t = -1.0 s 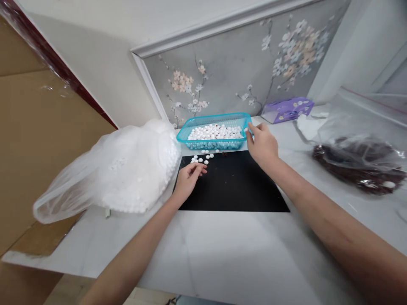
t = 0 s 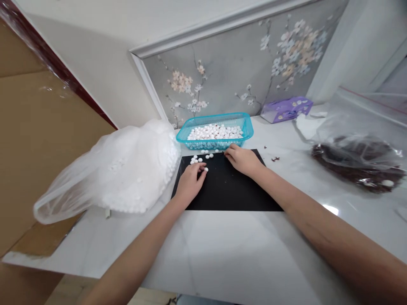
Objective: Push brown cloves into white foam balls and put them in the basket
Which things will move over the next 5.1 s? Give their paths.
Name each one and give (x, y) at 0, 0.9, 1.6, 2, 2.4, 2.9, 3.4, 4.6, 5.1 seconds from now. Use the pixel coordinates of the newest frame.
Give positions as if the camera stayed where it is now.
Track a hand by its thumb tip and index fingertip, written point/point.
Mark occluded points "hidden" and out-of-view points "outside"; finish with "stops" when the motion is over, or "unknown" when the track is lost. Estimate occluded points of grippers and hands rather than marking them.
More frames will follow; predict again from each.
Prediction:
white foam ball: (206, 169) (205, 167) (204, 167) (203, 168) (204, 167) (205, 168) (205, 169) (251, 125) hidden
left hand: (205, 171)/(207, 167) (207, 169)/(206, 164) (206, 168)/(207, 166) (205, 169)/(206, 165) (205, 169)/(207, 167) (206, 169)/(206, 166) (207, 172)/(207, 170) (199, 165)/(201, 162) (195, 167)/(197, 160)
right hand: (227, 154)/(226, 156) (208, 161)/(208, 162) (207, 170)/(205, 164) (206, 169)/(204, 165) (206, 170)/(204, 167) (205, 171)/(204, 167) (207, 173)/(211, 175) (251, 124)/(251, 119) (226, 157)/(222, 156)

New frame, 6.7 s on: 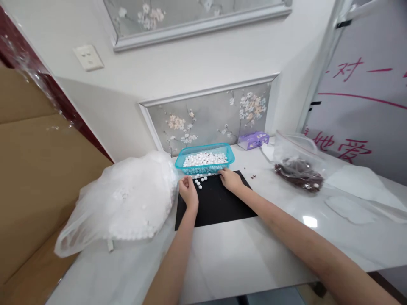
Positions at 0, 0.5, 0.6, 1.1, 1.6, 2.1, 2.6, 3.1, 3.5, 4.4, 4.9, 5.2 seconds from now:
white foam ball: hidden (211, 177) (211, 177) (209, 176) (209, 176) (209, 176) (210, 175) (210, 176) (218, 160) hidden hidden hidden
left hand: (189, 177)/(188, 176) (215, 178)/(212, 176) (214, 178)/(211, 176) (210, 177)/(209, 175) (209, 176)/(208, 176) (210, 177)/(209, 176) (210, 177)/(210, 177) (210, 177)/(210, 175) (204, 176)/(204, 174) (209, 179)/(207, 176) (211, 177)/(209, 174) (212, 176)/(212, 177)
right hand: (221, 175)/(218, 175) (216, 170)/(215, 172) (215, 171)/(213, 172) (211, 175)/(210, 176) (211, 179)/(209, 175) (211, 178)/(209, 175) (212, 179)/(208, 176) (211, 178)/(210, 171) (218, 161)/(215, 157) (218, 173)/(217, 174) (212, 173)/(211, 174) (213, 173)/(211, 174)

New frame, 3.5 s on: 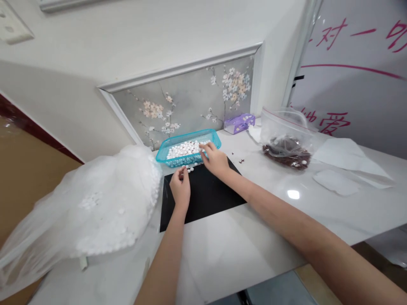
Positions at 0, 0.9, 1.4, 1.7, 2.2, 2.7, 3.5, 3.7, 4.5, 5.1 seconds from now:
white foam ball: hidden (188, 171) (194, 168) (195, 168) (194, 168) (192, 168) (193, 169) (193, 169) (206, 144) hidden
left hand: (187, 169)/(188, 167) (193, 172)/(192, 169) (195, 169)/(194, 166) (196, 168)/(197, 169) (195, 169)/(196, 168) (192, 169)/(193, 167) (194, 169)/(194, 169) (193, 169)/(193, 169) (188, 169)/(188, 167) (182, 176)/(184, 173)
right hand: (201, 151)/(199, 146) (203, 163)/(203, 165) (196, 165)/(195, 166) (197, 165)/(196, 166) (197, 165)/(195, 167) (195, 170)/(192, 166) (195, 171)/(192, 170) (195, 170)/(192, 170) (203, 146)/(201, 141) (206, 163)/(203, 164)

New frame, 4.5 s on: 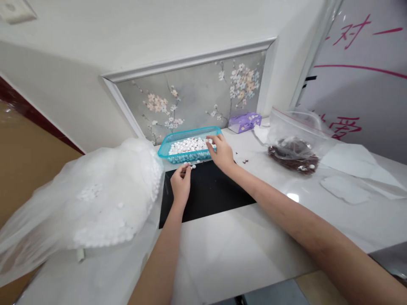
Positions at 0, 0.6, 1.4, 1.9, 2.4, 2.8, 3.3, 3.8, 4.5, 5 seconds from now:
left hand: (190, 167)/(190, 164) (183, 173)/(185, 170) (202, 174)/(199, 170) (201, 176)/(201, 172) (201, 176)/(202, 174) (200, 176)/(200, 175) (200, 176)/(200, 175) (200, 175)/(200, 174) (201, 173)/(199, 174) (197, 173)/(196, 174)
right hand: (207, 143)/(205, 139) (209, 161)/(205, 162) (209, 157)/(208, 159) (200, 166)/(203, 168) (200, 172)/(201, 174) (200, 171)/(201, 173) (200, 170)/(200, 172) (197, 172)/(202, 173) (204, 170)/(199, 166) (200, 174)/(195, 172)

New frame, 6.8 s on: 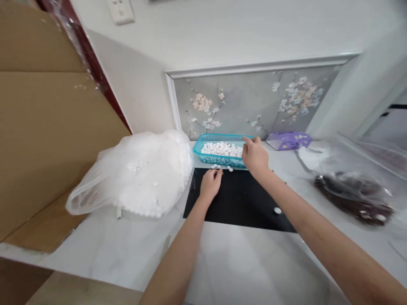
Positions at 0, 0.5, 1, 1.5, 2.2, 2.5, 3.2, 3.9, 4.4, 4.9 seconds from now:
white foam ball: hidden hidden (207, 172) (246, 178) (230, 170) (230, 173) (239, 179) (247, 178) stops
left hand: (221, 169)/(224, 175) (220, 175)/(223, 180) (215, 168)/(217, 167) (246, 177)/(246, 177) (231, 168)/(228, 169) (230, 169)/(228, 170) (241, 174)/(238, 173) (247, 177)/(247, 178) stops
right hand: (245, 144)/(243, 138) (163, 178)/(160, 177) (208, 173)/(207, 171) (248, 179)/(244, 177) (238, 168)/(234, 168) (238, 169)/(233, 169) (248, 178)/(246, 176) (254, 178)/(246, 174) (249, 184)/(246, 173) (249, 181)/(246, 175)

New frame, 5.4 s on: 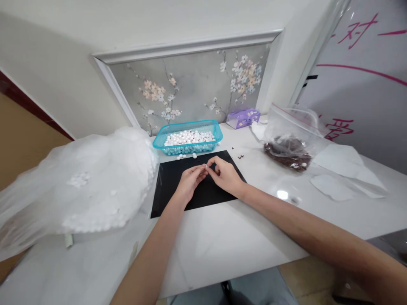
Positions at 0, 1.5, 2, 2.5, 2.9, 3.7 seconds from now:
white foam ball: (295, 200) hidden hidden (226, 181) (209, 169) (201, 163)
white foam ball: (206, 166) (197, 137) hidden hidden hidden hidden
left hand: (207, 166)/(207, 166) (203, 137)/(198, 136) (187, 139)/(186, 131) (117, 194)/(118, 193) (114, 192)/(116, 194) (110, 192)/(112, 195)
right hand: (209, 169)/(208, 167) (227, 172)/(237, 181) (226, 174)/(234, 180) (221, 180)/(221, 176) (205, 170)/(201, 165) (200, 163)/(195, 164)

